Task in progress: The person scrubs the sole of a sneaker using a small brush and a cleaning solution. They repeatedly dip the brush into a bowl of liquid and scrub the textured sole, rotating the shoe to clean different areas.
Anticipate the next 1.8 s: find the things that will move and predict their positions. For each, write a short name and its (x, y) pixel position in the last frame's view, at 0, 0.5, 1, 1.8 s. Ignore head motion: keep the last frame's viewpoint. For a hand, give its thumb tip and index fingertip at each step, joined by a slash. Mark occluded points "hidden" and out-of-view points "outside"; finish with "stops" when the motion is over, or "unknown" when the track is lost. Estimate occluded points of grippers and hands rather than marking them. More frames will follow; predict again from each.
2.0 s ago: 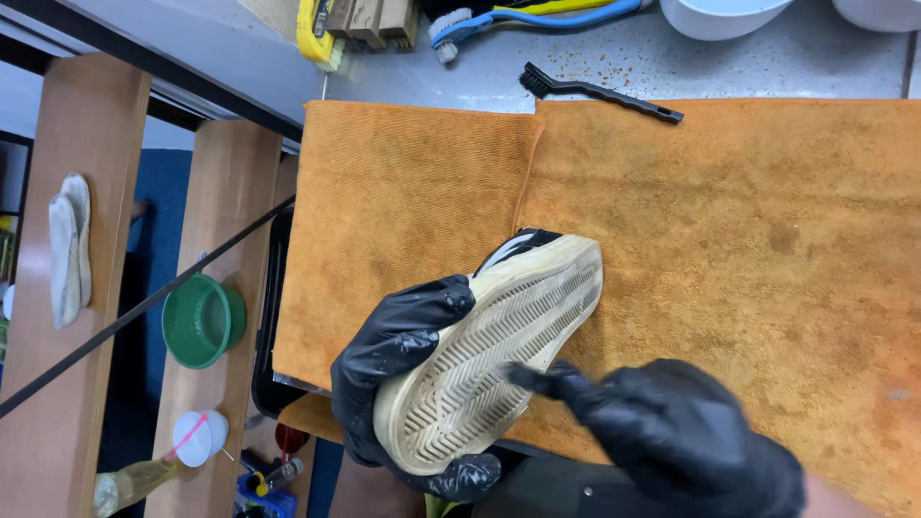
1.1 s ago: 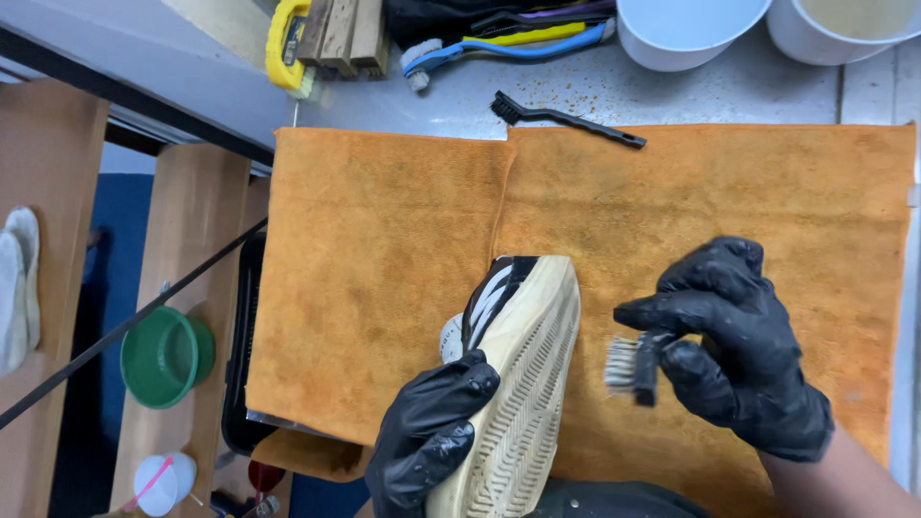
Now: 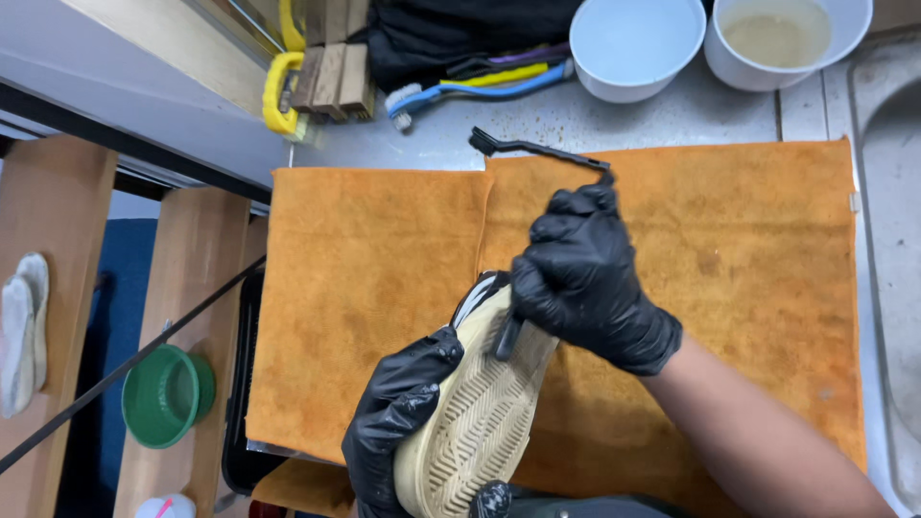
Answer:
black and white sneaker with cream sole: (478, 403) (478, 398) (476, 395) (474, 381)
small black brush with pale bristles: (550, 270) (555, 247) (561, 248) (577, 242)
left hand: (447, 417)/(446, 367) (455, 419)/(443, 362) (469, 426)/(445, 366) (466, 440)/(422, 373)
right hand: (514, 269)/(549, 302) (515, 256)/(546, 282) (527, 253)/(551, 280) (539, 249)/(562, 277)

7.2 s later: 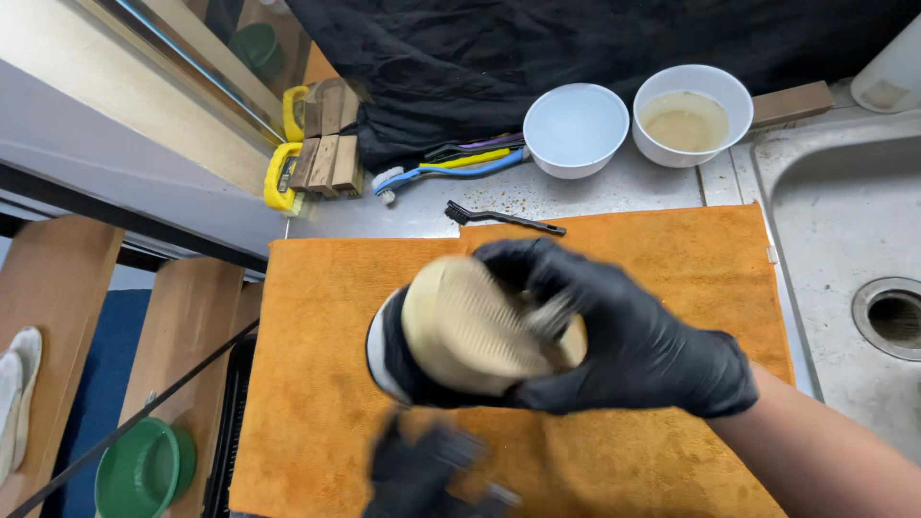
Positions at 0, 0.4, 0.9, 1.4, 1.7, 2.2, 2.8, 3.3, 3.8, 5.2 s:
black and white sneaker with cream sole: (460, 331) (474, 356) (512, 390) (540, 432) (547, 412) (546, 409) (537, 400) (495, 368) (497, 354) (502, 356)
small black brush with pale bristles: (564, 309) (562, 342) (780, 121) (710, 238) (662, 316) (650, 302) (608, 313) (639, 343) (614, 376) (535, 387)
left hand: (513, 504)/(502, 469) (481, 440)/(414, 359) (430, 447)/(440, 416) (456, 502)/(469, 482) (473, 489)/(480, 456) (485, 492)/(490, 468) (492, 473)/(487, 450) (494, 451)/(453, 370) (479, 434)/(459, 348) (478, 430)/(462, 346)
right hand: (506, 395)/(498, 295) (534, 376)/(549, 324) (783, 135)/(783, 126) unknown

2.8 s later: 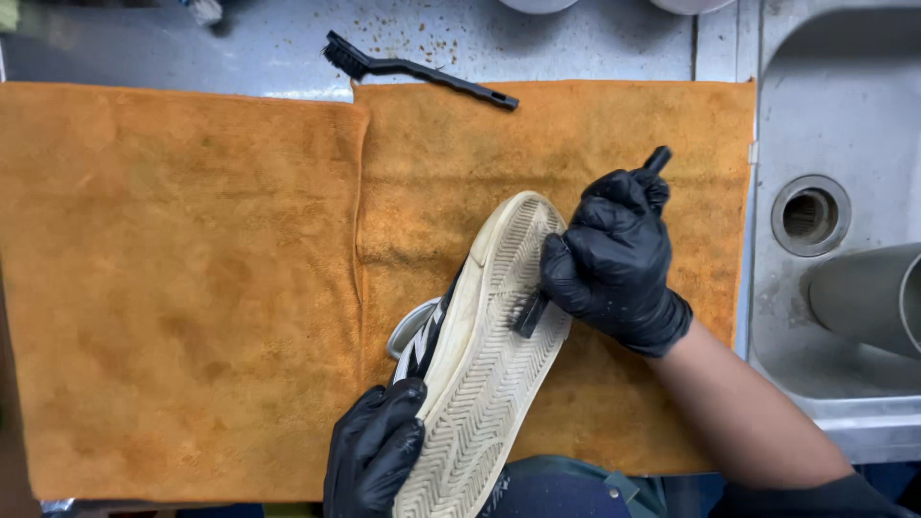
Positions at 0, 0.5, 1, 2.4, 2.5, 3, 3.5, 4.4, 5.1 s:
black and white sneaker with cream sole: (479, 360) (428, 352) (431, 328) (439, 332) (441, 337) (427, 336) (431, 354) (445, 406) (449, 399)
small black brush with pale bristles: (590, 242) (618, 279) (581, 323) (484, 359) (512, 391) (572, 382) (505, 403) (747, 389) (608, 356)
left hand: (422, 470)/(413, 440) (431, 472)/(356, 371) (406, 450)/(365, 335) (403, 440)/(370, 334) (398, 438)/(352, 331) (403, 467)/(340, 334) (412, 480)/(340, 361) (355, 467)/(344, 407) outside/(374, 393)
right hand: (550, 243)/(580, 273) (626, 301)/(599, 277) (573, 347)/(546, 315) (529, 386)/(487, 353) (533, 397)/(487, 375) (574, 425)/(567, 391) (519, 446)/(513, 424) (739, 389)/(705, 391) (575, 363)/(597, 370)

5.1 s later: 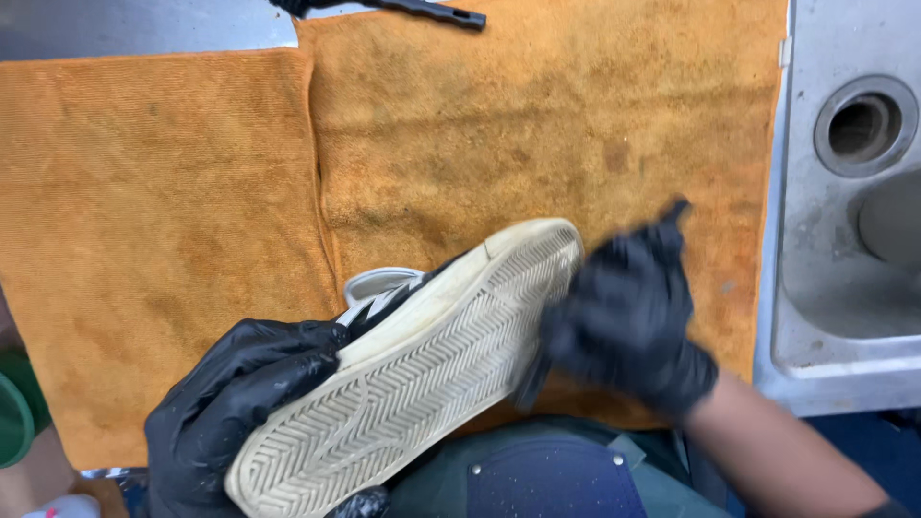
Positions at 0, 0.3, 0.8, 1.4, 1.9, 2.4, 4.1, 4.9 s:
black and white sneaker with cream sole: (410, 366) (400, 359) (398, 347) (396, 343) (400, 336) (404, 337) (403, 328) (541, 283)
small black brush with pale bristles: (597, 309) (700, 281) (597, 396) (585, 394) (583, 376) (582, 351) (885, 210) outside
left hand: (375, 498)/(325, 363) (369, 475)/(311, 354) (353, 470)/(312, 337) (345, 465)/(310, 334) (346, 450)/(306, 324) (357, 451)/(307, 340) (238, 401)/(250, 358) (440, 320)/(453, 291)
right hand: (559, 318)/(587, 325) (703, 295)/(689, 285) (618, 419)/(567, 394) (616, 423)/(563, 400) (596, 391)/(556, 369) (596, 373)/(564, 343) (840, 259)/(845, 187) outside

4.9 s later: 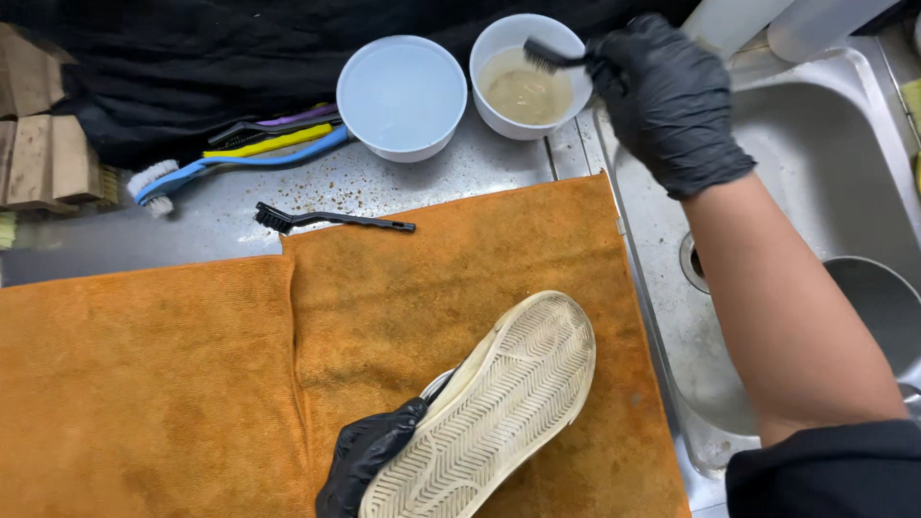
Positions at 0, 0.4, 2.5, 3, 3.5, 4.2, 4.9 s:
black and white sneaker with cream sole: (482, 410) (511, 433) hidden hidden (508, 468) (512, 465) (511, 451)
small black brush with pale bristles: (587, 60) (714, 342) (686, 316) (679, 315) (686, 340) (688, 300) (727, 325)
left hand: (396, 456)/(407, 427) (405, 475)/(416, 452) unknown
right hand: (598, 74)/(595, 61) (711, 341)/(713, 347) (662, 337)/(682, 337) (641, 333)/(680, 336) (662, 359)/(682, 362) (654, 320)/(680, 314) (734, 342)/(712, 322)

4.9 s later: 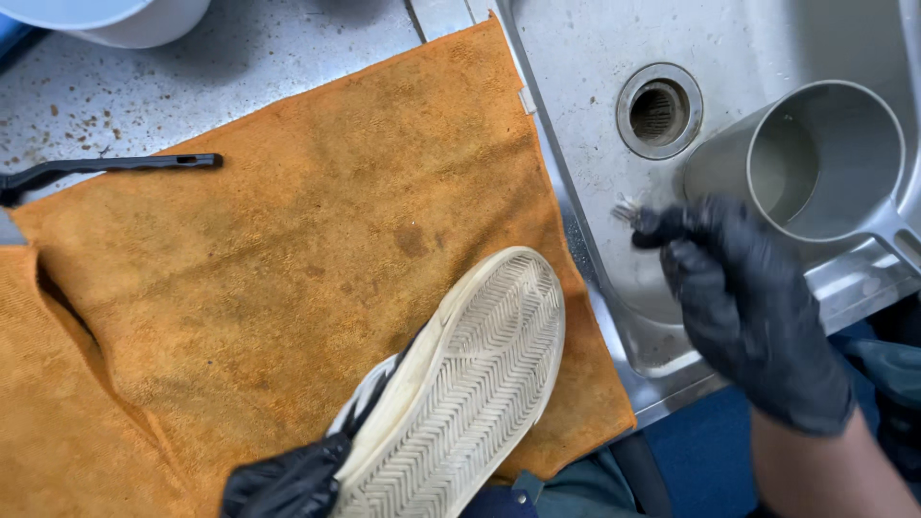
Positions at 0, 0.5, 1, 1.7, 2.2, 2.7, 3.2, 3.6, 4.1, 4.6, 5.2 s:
black and white sneaker with cream sole: (453, 388) (391, 386) (391, 392) (397, 408) (421, 374) (470, 427) (467, 379) (465, 372) (470, 372) (474, 367) (478, 370)
small black brush with pale bristles: (676, 230) (612, 346) (582, 330) (616, 327) (802, 297) outside outside (622, 166) (597, 213) (604, 234) (636, 173)
left hand: (326, 481)/(333, 463) (356, 484)/(277, 391) (356, 492)/(290, 418) outside/(295, 451) (288, 405)/(341, 376) outside/(381, 468) (409, 482)/(395, 433) (397, 479)/(400, 431) (407, 462)/(408, 429) (404, 465)/(411, 425) (436, 481)/(410, 429)
right hand: (686, 255)/(658, 227) (625, 384)/(601, 351) (592, 363)/(584, 332) (628, 368)/(613, 330) (785, 351)/(789, 325) outside outside (615, 164)/(629, 196) (587, 215)/(606, 244) (594, 255)/(603, 262) (626, 172)/(622, 193)

